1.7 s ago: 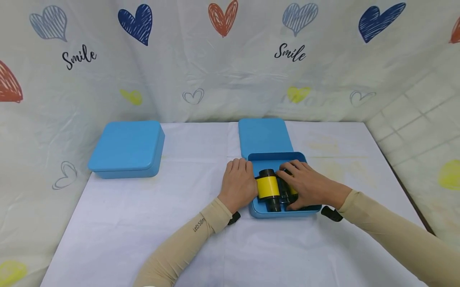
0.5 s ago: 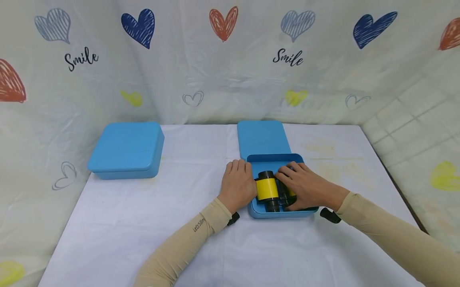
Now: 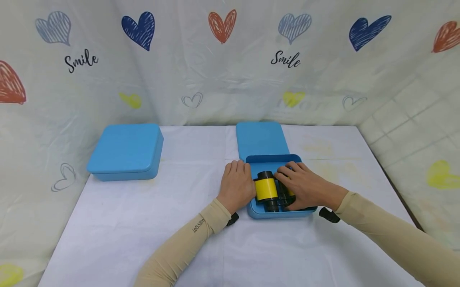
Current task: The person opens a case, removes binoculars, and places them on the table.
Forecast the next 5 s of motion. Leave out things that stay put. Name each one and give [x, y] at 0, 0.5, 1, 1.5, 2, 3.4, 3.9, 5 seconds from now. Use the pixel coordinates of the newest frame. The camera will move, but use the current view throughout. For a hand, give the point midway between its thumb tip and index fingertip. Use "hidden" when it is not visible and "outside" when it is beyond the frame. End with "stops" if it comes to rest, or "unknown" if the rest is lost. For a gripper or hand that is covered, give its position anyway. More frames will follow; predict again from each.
yellow and black binoculars: [282, 191] [282, 190] [281, 189] [282, 189] [284, 189] [294, 186] [299, 186] [320, 177]
right hand: [287, 195] [287, 194] [286, 193] [287, 192] [290, 192] [300, 190] [305, 189] [325, 182]

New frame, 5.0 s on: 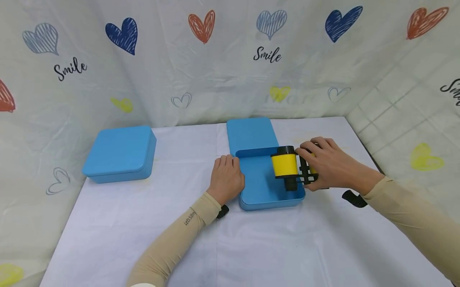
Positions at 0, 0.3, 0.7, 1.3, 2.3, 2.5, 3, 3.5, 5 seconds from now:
yellow and black binoculars: [303, 167] [308, 164] [317, 161] [331, 155] [331, 164] [328, 166] [322, 172] stops
right hand: [308, 171] [313, 168] [321, 164] [335, 159] [335, 165] [332, 168] [326, 173] stops

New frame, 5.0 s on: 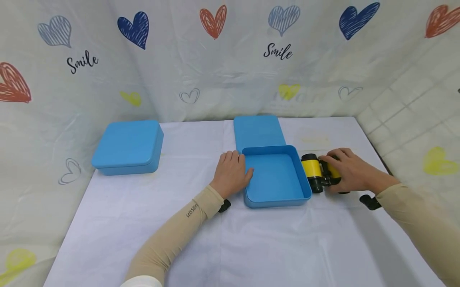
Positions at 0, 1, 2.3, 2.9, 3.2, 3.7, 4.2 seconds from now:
left hand: [252, 167] [223, 161] [159, 145] [137, 141] [131, 140] [122, 141] [115, 143]
right hand: [331, 174] [309, 151] [247, 128] [216, 127] [204, 129] [189, 133] [173, 140]

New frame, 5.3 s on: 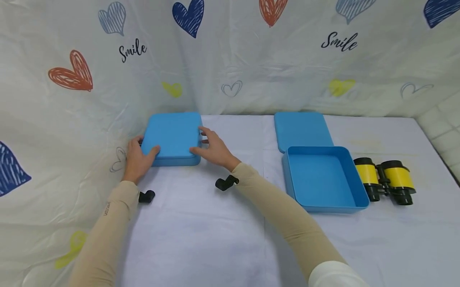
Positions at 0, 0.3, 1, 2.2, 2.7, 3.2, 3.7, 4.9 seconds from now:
blue square case with lid: [171, 139] [172, 139] [179, 140] [186, 146] [187, 149] [190, 153] [193, 158] [199, 169]
left hand: [154, 140] [154, 143] [161, 147] [167, 154] [168, 157] [170, 161] [171, 167] [177, 179]
right hand: [200, 138] [202, 139] [209, 140] [215, 150] [217, 154] [219, 160] [223, 166] [230, 179]

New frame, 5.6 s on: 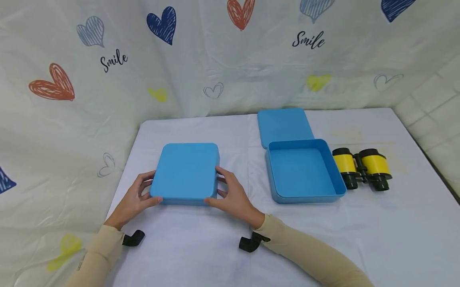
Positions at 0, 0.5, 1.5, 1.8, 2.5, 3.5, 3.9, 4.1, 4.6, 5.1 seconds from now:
blue square case with lid: [185, 173] [186, 176] [188, 179] [188, 179] [187, 180] [188, 180] stops
left hand: [165, 185] [166, 189] [163, 189] [163, 175] [168, 164] [167, 167] [168, 169] stops
right hand: [217, 184] [218, 186] [220, 189] [223, 181] [223, 162] [224, 164] [224, 167] stops

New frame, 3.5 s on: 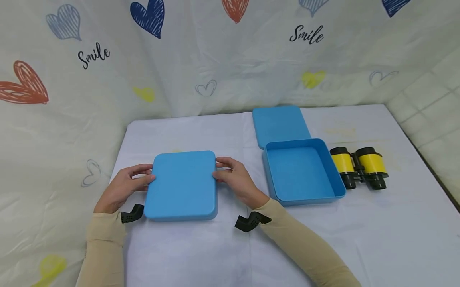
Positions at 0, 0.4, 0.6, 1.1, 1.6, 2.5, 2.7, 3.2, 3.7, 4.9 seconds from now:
right hand: [220, 167] [220, 170] [220, 170] [221, 171] [221, 171] [221, 170] [221, 170] [221, 171] [222, 177] [223, 180]

